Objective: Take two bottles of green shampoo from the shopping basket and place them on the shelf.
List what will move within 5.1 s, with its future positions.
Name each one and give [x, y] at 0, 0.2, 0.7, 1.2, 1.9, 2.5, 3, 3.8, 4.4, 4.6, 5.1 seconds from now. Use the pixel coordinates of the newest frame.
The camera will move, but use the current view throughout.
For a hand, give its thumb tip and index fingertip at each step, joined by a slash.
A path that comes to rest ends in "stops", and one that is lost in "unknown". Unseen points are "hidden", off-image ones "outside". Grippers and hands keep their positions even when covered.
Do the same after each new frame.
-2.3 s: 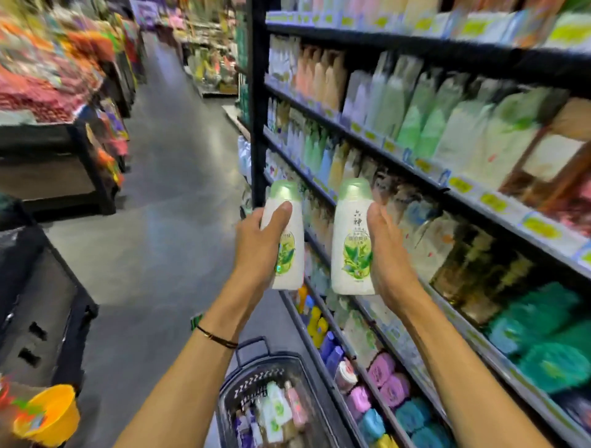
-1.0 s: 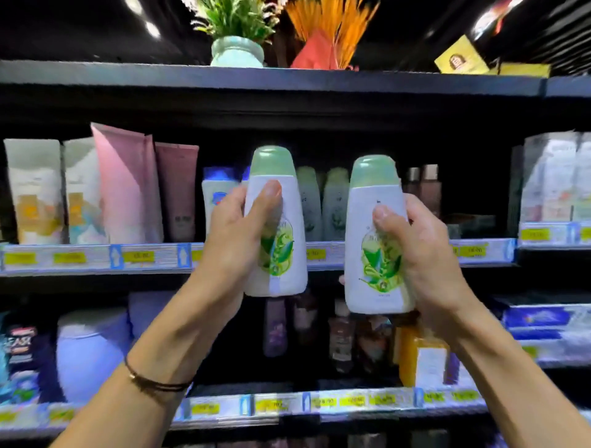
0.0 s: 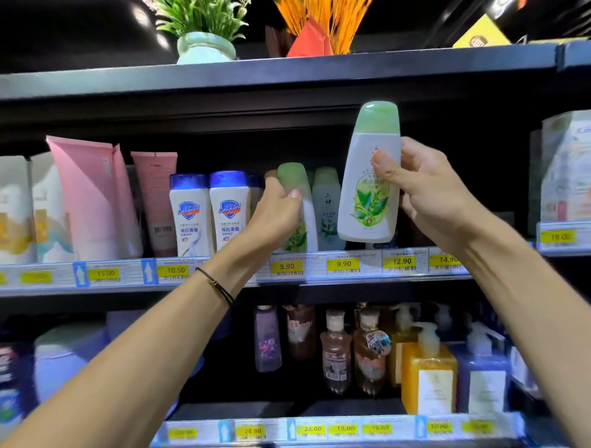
white shampoo bottle with green cap: [296, 209] [303, 216] [292, 220] [289, 215] [289, 215] [289, 215] hidden hidden hidden hidden hidden
white shampoo bottle with green cap: [371, 173] [377, 176] [364, 182] [335, 204] [321, 214] [321, 214] hidden hidden hidden hidden hidden
left hand: [295, 190]/[284, 186] [308, 187]/[283, 143] [291, 204]/[293, 163] [266, 200]/[287, 174] [270, 285]/[262, 249] [237, 275]/[225, 244] outside unknown
right hand: [376, 154]/[365, 150] [377, 157]/[370, 152] [358, 166]/[357, 159] [328, 193]/[334, 186] [334, 235]/[344, 185] [290, 224]/[290, 174] outside outside outside outside outside

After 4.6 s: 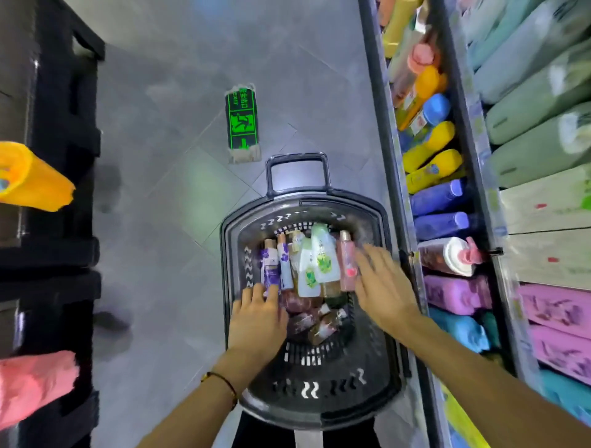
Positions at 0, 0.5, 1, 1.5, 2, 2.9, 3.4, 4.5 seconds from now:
white shampoo bottle with green cap: [307, 269] [307, 269] [307, 269] [311, 260] [279, 262] hidden hidden hidden
white shampoo bottle with green cap: [324, 253] [321, 248] [332, 249] [345, 258] [342, 245] hidden hidden hidden
left hand: [282, 308]/[273, 289] [249, 291]/[245, 268] [248, 292]/[247, 268] [325, 269]/[300, 255] [296, 260]/[282, 245] unknown
right hand: [363, 285]/[361, 256] [314, 259]/[334, 243] [326, 255]/[338, 247] [339, 261]/[352, 255] [330, 253]/[345, 243] unknown

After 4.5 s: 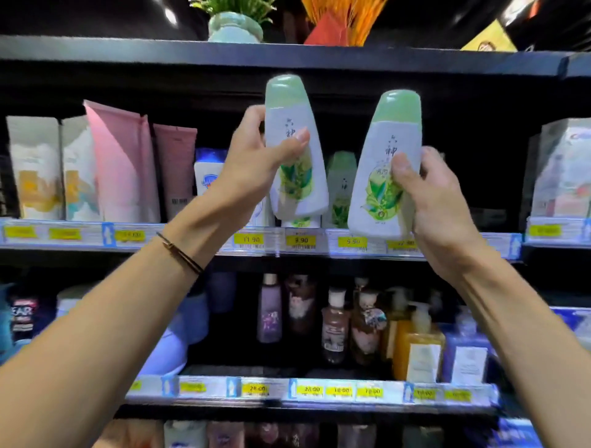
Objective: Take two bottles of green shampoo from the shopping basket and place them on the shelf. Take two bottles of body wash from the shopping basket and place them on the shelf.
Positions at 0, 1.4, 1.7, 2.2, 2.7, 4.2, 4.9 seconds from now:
white shampoo bottle with green cap: [295, 150] [303, 190] [301, 187] [301, 187] [301, 187] hidden hidden
white shampoo bottle with green cap: [386, 166] [364, 173] [354, 184] [344, 190] [347, 189] hidden hidden
left hand: [305, 139]/[288, 123] [305, 177]/[291, 128] [258, 243]/[256, 218] [254, 248]/[248, 225] [221, 257]/[217, 231] unknown
right hand: [395, 151]/[390, 157] [368, 167]/[369, 156] [356, 178]/[361, 171] [346, 189]/[352, 192] [287, 246]/[290, 216] outside outside

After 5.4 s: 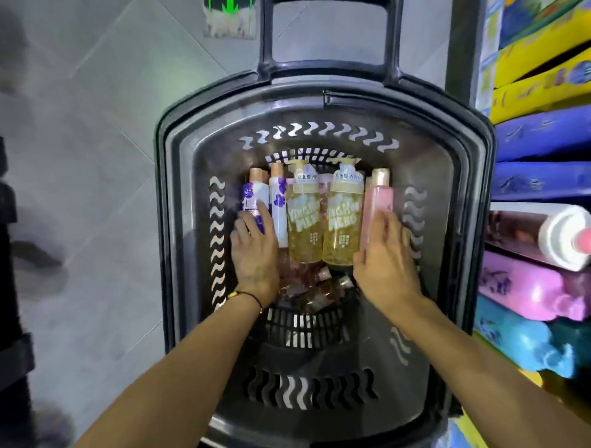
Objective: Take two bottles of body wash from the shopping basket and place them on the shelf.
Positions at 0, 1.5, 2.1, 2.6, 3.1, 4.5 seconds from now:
white and purple Lux bottle: [256, 203] [229, 200] hidden hidden hidden hidden
pink Lux bottle: [378, 207] [472, 202] hidden hidden hidden hidden
left hand: [261, 245]/[256, 206] [283, 298]/[213, 230] unknown
right hand: [361, 250]/[383, 209] [412, 293]/[513, 218] unknown

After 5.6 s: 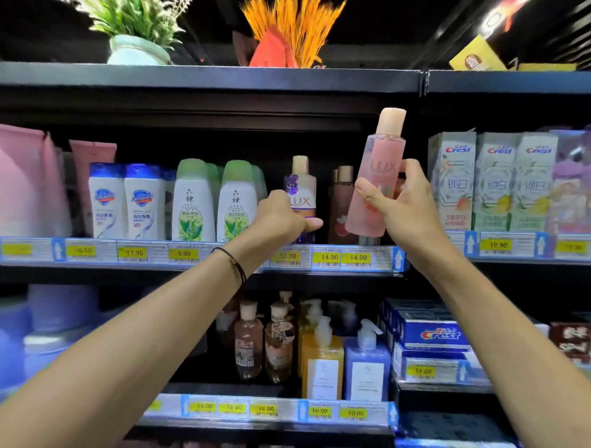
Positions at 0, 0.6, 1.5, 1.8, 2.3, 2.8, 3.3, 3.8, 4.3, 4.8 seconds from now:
pink Lux bottle: [376, 176] [354, 192] [344, 205] [344, 204] [340, 196] hidden hidden hidden hidden hidden
left hand: [322, 221]/[296, 213] [320, 221]/[297, 216] [237, 261]/[237, 238] [237, 263]/[238, 238] [230, 263]/[226, 234] outside unknown
right hand: [358, 180]/[379, 172] [335, 192]/[359, 191] [330, 214]/[357, 210] [330, 218]/[356, 211] [326, 210]/[350, 190] outside/[13, 324] outside outside outside outside

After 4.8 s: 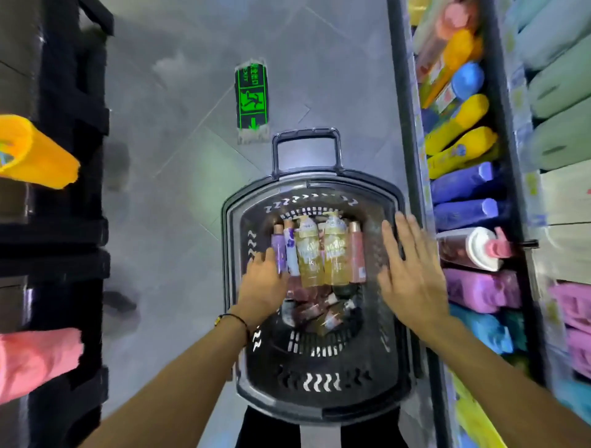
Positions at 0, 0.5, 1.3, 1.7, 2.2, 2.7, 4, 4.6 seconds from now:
white and purple Lux bottle: [292, 248] [289, 238] [286, 263] [284, 267] [284, 270] [280, 274] hidden hidden
pink Lux bottle: [356, 253] [356, 253] [356, 253] [356, 240] [339, 255] [342, 255] hidden hidden
left hand: [283, 270]/[274, 257] [293, 248]/[281, 249] [278, 262]/[287, 260] [275, 270]/[286, 267] [274, 274]/[286, 269] [270, 279]/[283, 273] unknown
right hand: [388, 270]/[390, 226] [389, 274]/[394, 236] [347, 275]/[361, 243] [343, 262]/[365, 239] [339, 269]/[345, 256] [339, 266]/[344, 256] unknown

